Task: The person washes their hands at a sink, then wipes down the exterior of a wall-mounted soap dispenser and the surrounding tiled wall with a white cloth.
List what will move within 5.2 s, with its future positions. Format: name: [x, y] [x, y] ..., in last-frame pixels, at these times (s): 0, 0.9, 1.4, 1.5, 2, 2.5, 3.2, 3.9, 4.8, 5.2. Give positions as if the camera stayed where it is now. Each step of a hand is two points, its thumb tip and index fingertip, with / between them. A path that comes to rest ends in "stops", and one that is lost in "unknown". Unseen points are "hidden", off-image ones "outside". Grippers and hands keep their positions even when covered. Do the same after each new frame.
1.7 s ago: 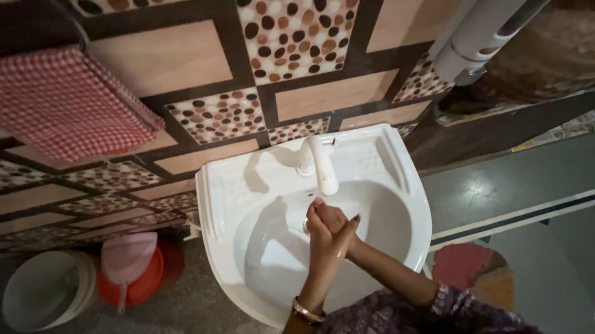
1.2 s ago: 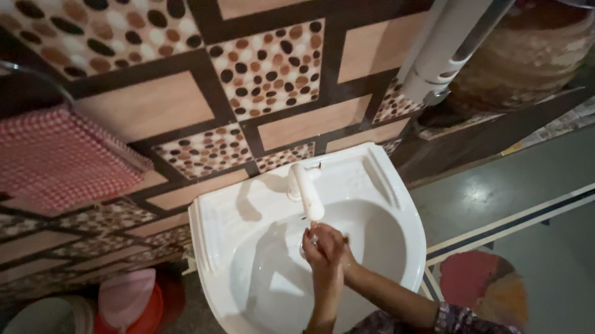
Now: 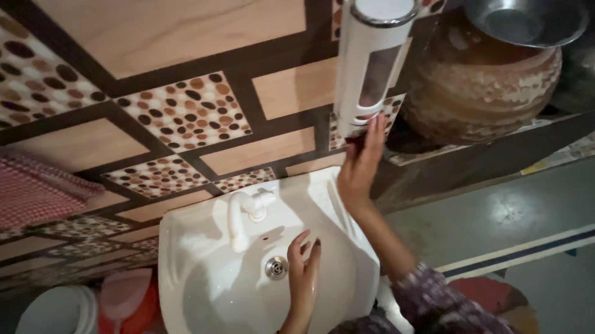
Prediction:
small dark maroon cloth: [357, 141] [381, 124] [387, 122] [392, 119] [356, 127] [379, 141] [396, 51] [302, 60] [468, 24] outside
left hand: [317, 247]/[308, 235] [322, 249]/[317, 241] [326, 248]/[321, 240] [324, 250]/[319, 242] [340, 243]/[335, 234] [346, 234]/[343, 228] [383, 69]/[326, 6] [343, 146]/[321, 113] [344, 96]/[339, 64] outside
right hand: [354, 143]/[373, 118] [375, 128]/[399, 110] [390, 134]/[395, 125] [393, 126]/[397, 117] [366, 148]/[359, 131] [383, 151]/[384, 143] [387, 67]/outside [308, 47]/[297, 3] outside outside

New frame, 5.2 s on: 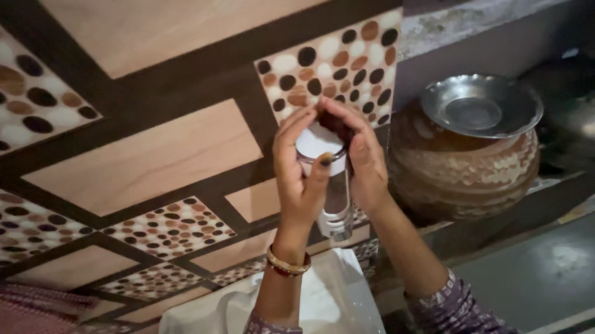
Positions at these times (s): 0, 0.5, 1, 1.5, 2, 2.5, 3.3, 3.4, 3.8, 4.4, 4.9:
small dark maroon cloth: [331, 121] [335, 199] [316, 224] [334, 186] [304, 228] [307, 233] [310, 239] [310, 242] [306, 243] [317, 104] [296, 112]
left hand: [331, 156]/[309, 112] [311, 209]/[283, 175] [330, 220]/[297, 196] [306, 218]/[325, 209] [309, 225]/[318, 221] [297, 230]/[304, 213] [286, 255]/[286, 235] [281, 257]/[283, 236] [280, 260]/[287, 244] [284, 259]/[291, 242] [292, 262]/[297, 248]
right hand: [361, 142]/[331, 111] [342, 210]/[341, 196] [326, 230]/[305, 227] [342, 202]/[338, 191] [320, 244]/[313, 232] [361, 203]/[360, 192] [341, 222]/[309, 223] [338, 221]/[297, 232] [343, 228]/[327, 224] [336, 128]/[328, 104] [340, 229]/[333, 224]

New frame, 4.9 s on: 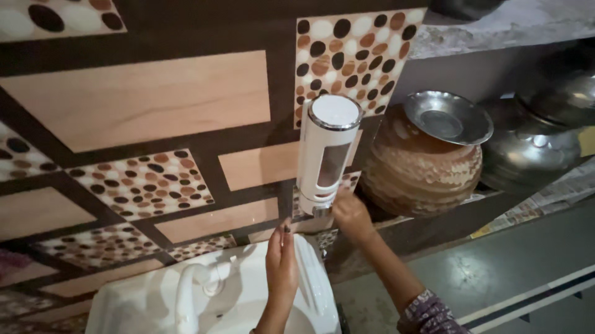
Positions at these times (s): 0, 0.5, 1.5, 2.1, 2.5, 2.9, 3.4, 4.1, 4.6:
small dark maroon cloth: [354, 70] [340, 65] hidden hidden [136, 211] hidden hidden [188, 136] [119, 123]
left hand: [287, 231]/[291, 221] [232, 251]/[238, 228] [124, 284]/[129, 259] [97, 299]/[104, 273] [82, 303]/[88, 278] [103, 280]/[93, 253] [162, 162]/[126, 110] [136, 172]/[96, 132] [124, 219]/[85, 168]
right hand: [333, 210]/[328, 204] [353, 90]/[347, 78] [122, 199]/[84, 171] [20, 124]/outside [164, 234]/[122, 232] [159, 167]/[109, 140] [342, 36]/[392, 40] [194, 168]/[205, 122] [140, 196]/[93, 180]

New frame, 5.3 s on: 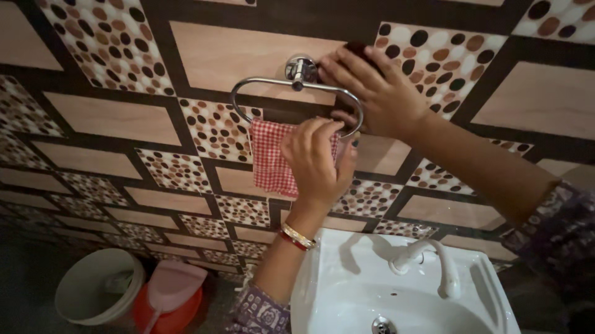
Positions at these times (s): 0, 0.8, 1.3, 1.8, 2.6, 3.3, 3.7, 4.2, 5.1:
small dark maroon cloth: [358, 54] [363, 177] [384, 172] hidden hidden [401, 205] [369, 208] [329, 213] [442, 231]
left hand: [354, 146]/[337, 124] [330, 192]/[320, 177] [384, 137]/[406, 110] [374, 140]/[386, 112] [363, 141]/[377, 109] [365, 142]/[378, 115] [381, 148]/[398, 124] [328, 235]/[330, 219] [374, 298]/[376, 280]
right hand: [339, 123]/[323, 81] [390, 194]/[356, 189] [400, 188]/[375, 187] [439, 133]/[462, 106] [494, 192]/[538, 193] [413, 217]/[394, 209] [352, 188]/[326, 190] [391, 204]/[369, 204] [460, 242]/[441, 229]

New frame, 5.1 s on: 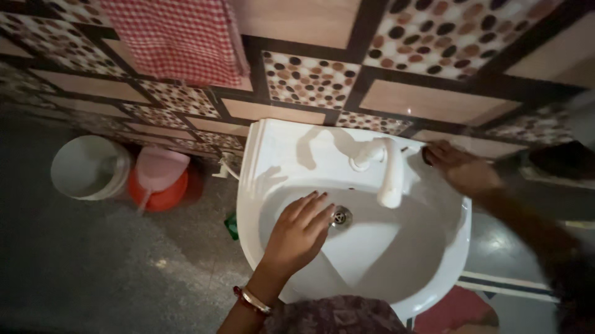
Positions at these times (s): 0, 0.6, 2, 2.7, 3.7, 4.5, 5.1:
small dark maroon cloth: [428, 155] [386, 161] [293, 164] hidden hidden hidden [434, 170]
left hand: [326, 225]/[331, 207] [354, 252]/[356, 231] [286, 196]/[279, 167] [284, 216]/[295, 217] [324, 227]/[325, 223] [441, 311]/[436, 270] [448, 278]/[428, 237]
right hand: [444, 169]/[428, 153] [361, 174]/[362, 170] [269, 180]/[276, 160] [294, 225]/[292, 222] [337, 225]/[340, 235] [438, 209]/[484, 203] [422, 172]/[445, 154]

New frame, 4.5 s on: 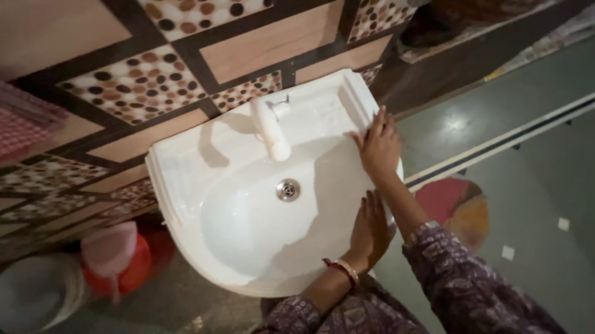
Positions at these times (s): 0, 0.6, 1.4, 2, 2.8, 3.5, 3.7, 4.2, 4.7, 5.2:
small dark maroon cloth: hidden [330, 103] hidden hidden [96, 191] [214, 150] [205, 136] [143, 204] hidden hidden
left hand: [395, 224]/[375, 192] [387, 192]/[353, 166] [307, 265]/[296, 243] [168, 268]/[145, 250] [136, 223]/[106, 207] [145, 201]/[117, 187] [144, 200]/[116, 187] [142, 199]/[115, 186] [141, 194]/[115, 184] [145, 192]/[123, 178]
right hand: [350, 136]/[382, 110] [321, 110]/[330, 83] [302, 249]/[304, 241] [170, 247]/[149, 221] [98, 189]/[90, 191] [209, 154]/[216, 135] [193, 139]/[220, 120] [152, 218]/[147, 202] [251, 189]/[251, 204] [265, 182]/[257, 183]

